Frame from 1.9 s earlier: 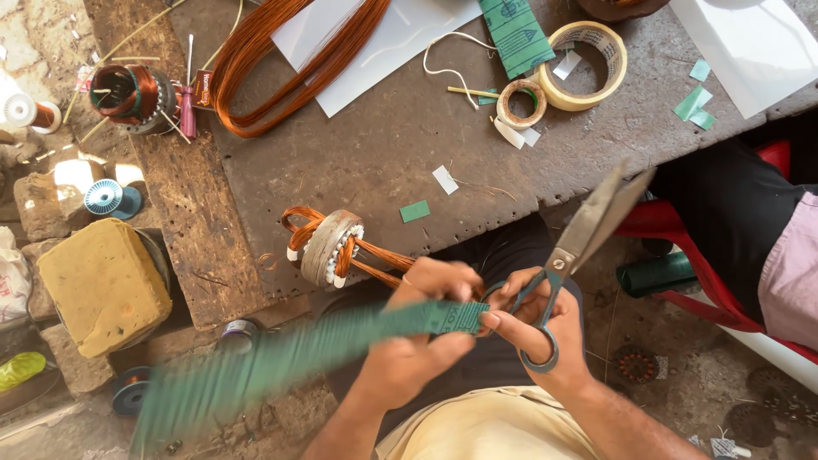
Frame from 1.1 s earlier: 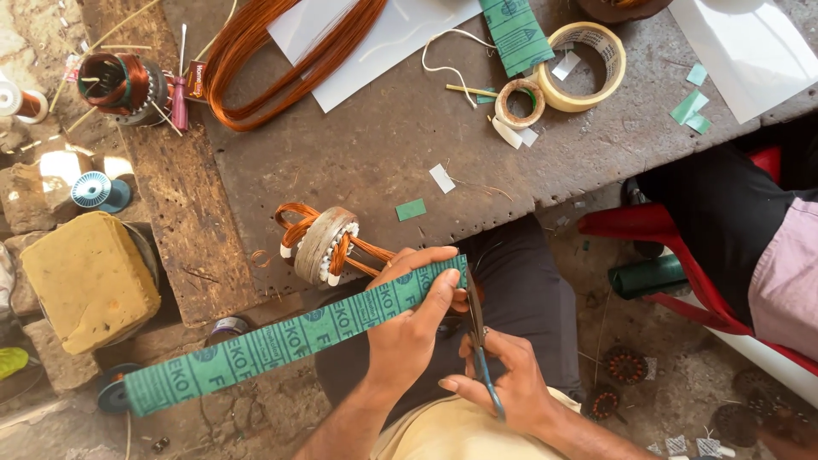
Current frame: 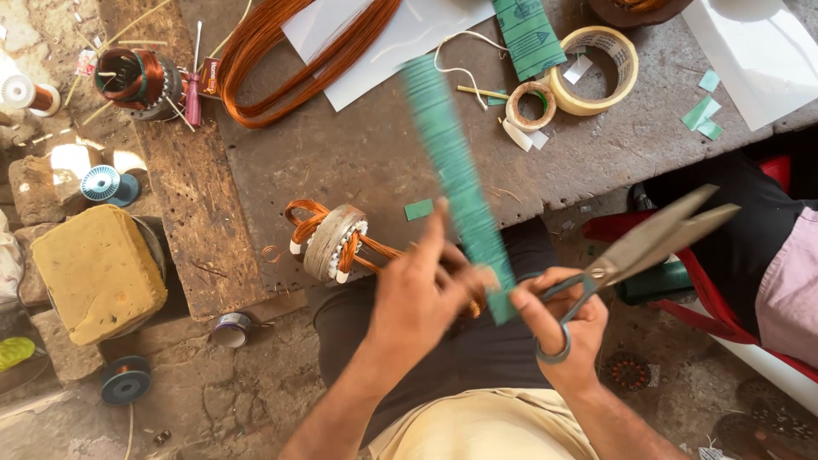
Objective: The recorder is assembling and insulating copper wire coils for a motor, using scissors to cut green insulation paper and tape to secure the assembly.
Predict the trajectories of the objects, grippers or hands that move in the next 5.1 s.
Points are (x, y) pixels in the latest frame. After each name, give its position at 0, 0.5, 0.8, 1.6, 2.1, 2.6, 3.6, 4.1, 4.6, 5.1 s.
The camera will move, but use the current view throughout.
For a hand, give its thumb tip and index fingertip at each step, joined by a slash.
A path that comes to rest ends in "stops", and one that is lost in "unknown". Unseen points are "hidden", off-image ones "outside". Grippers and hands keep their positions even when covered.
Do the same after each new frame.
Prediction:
large scissors with blue handles: (601, 272) (603, 274) (601, 272) (570, 271) (578, 284) (578, 288) (477, 180) (472, 164) (433, 127) (521, 275)
long green insulation paper strip: (458, 189) (480, 197) (478, 198) (467, 199) (468, 204) (473, 209) (376, 435) (287, 410) (318, 374) (322, 320)
small green insulation paper piece: (419, 210) hidden hidden hidden hidden hidden (422, 229) (421, 226) (437, 187) (441, 193)
left hand: (489, 291)/(453, 209) (468, 258)/(447, 221) (466, 272)/(475, 252) (471, 315)/(460, 287) (466, 322)/(469, 311) (468, 322)/(472, 313) (478, 393)/(461, 381) (429, 340)/(429, 322) (431, 305)/(433, 284) (438, 244)/(438, 224)
right hand: (520, 300)/(536, 285) (527, 288)/(547, 277) (524, 289)/(543, 277) (497, 310)/(515, 288) (500, 320)/(517, 294) (502, 324)/(520, 296) (439, 224)/(449, 196) (436, 213)/(443, 188) (435, 172)/(450, 135) (493, 317)/(505, 310)

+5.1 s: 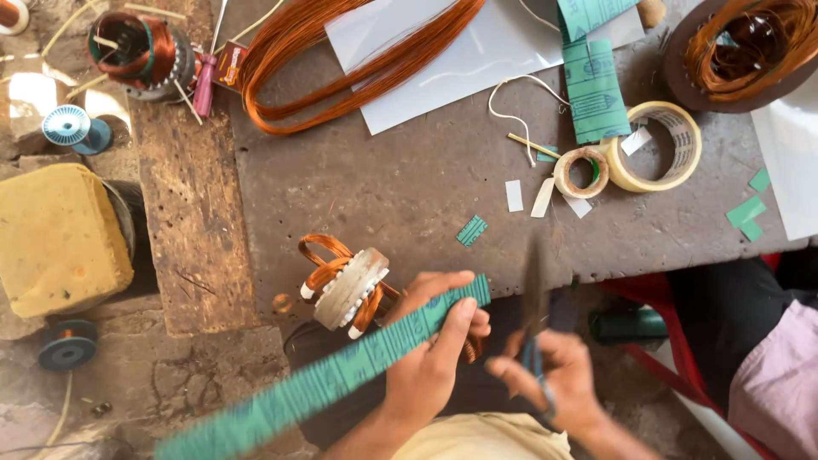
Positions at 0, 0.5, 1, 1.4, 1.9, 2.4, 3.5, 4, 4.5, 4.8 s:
large scissors with blue handles: (532, 326) (492, 328) stops
long green insulation paper strip: (326, 377) (353, 361) (342, 350) (370, 350) (358, 345) (370, 331) (408, 315) (406, 318) (411, 307) (424, 304)
left hand: (466, 304)/(469, 281) (482, 281)/(482, 261) (480, 282)/(478, 260) (481, 281)/(480, 260) (476, 279)/(481, 258) (481, 274)/(481, 254) (483, 279)/(482, 259) (473, 278)/(479, 259) (480, 276)/(481, 256) (480, 278)/(482, 259)
right hand: (497, 367)/(509, 359) (460, 379)/(476, 361) (461, 374)/(482, 369) (458, 378)/(476, 356) (458, 373)/(476, 360) (457, 367)/(476, 359) (455, 376)/(470, 347) (456, 375)/(472, 350) (455, 369)/(472, 357) (452, 374)/(466, 347)

